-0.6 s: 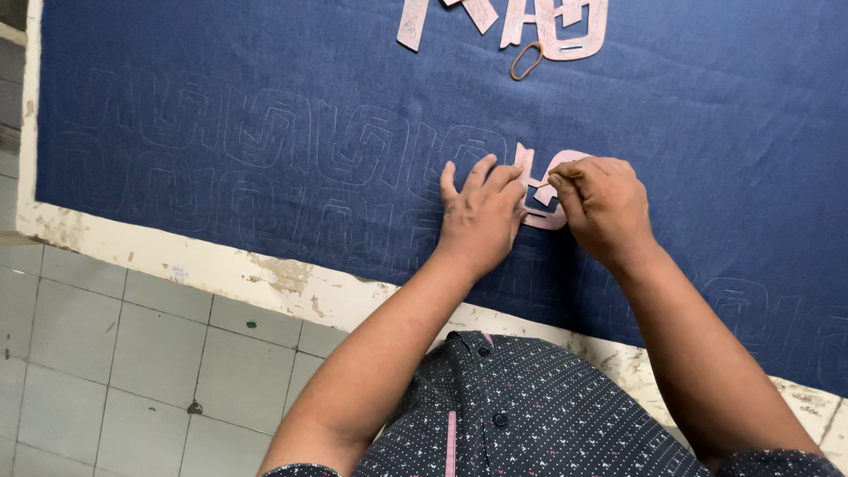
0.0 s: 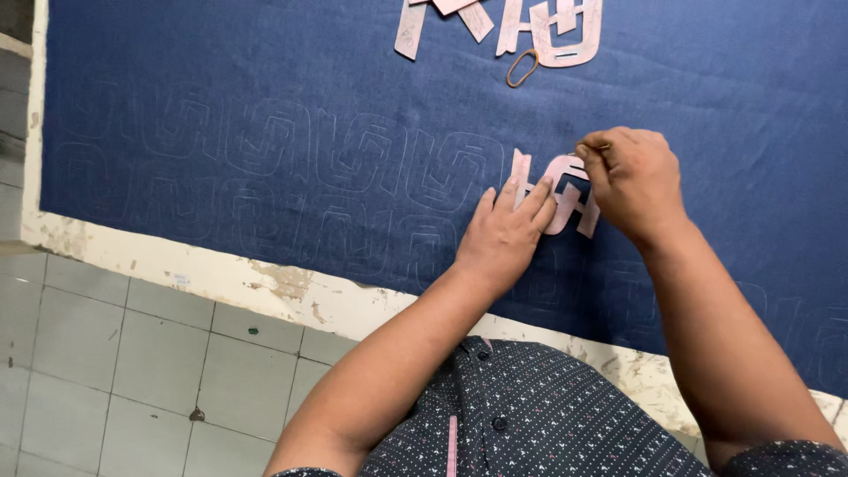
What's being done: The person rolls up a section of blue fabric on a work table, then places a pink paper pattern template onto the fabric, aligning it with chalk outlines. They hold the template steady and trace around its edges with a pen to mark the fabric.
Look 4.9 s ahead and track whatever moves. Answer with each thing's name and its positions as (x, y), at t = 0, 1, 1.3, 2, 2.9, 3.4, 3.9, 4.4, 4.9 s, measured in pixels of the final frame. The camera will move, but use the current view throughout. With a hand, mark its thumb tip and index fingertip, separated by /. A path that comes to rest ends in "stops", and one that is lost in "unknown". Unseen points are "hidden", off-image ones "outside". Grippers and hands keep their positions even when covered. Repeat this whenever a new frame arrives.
small marking pen: (583, 150) (600, 239) (590, 236) (602, 206) (575, 197) (565, 207) (558, 218) (547, 220) (585, 199)
left hand: (535, 224)/(552, 195) (535, 234)/(564, 205) (533, 234)/(564, 205) (532, 235)/(563, 208) (525, 218)/(548, 185) (528, 219)/(543, 181) (525, 223)/(541, 180) (526, 225)/(542, 180) (524, 227)/(551, 194)
right hand: (581, 147)/(586, 148) (599, 242)/(603, 237) (595, 235)/(598, 232) (605, 202)/(609, 200) (580, 199)/(579, 198) (569, 213)/(572, 208) (561, 223)/(565, 218) (552, 228)/(553, 221) (586, 203)/(586, 198)

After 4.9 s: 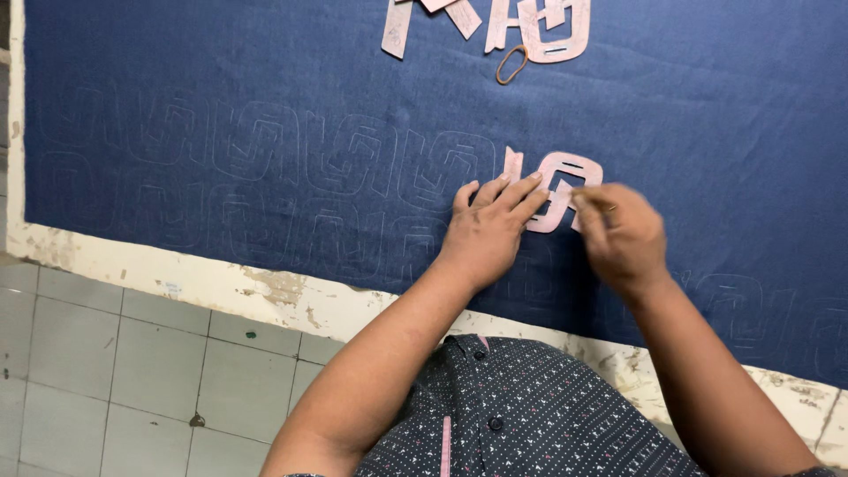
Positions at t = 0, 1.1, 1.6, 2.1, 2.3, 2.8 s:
small marking pen: (578, 195) (630, 278) (633, 302) (634, 308) (641, 322) hidden
left hand: (518, 224)/(544, 191) (561, 316)/(566, 298) unknown
right hand: (579, 199)/(578, 194) (629, 290)/(632, 275) (629, 314)/(637, 297) (626, 317)/(635, 298) (636, 331)/(637, 309) (581, 250)/(566, 223)

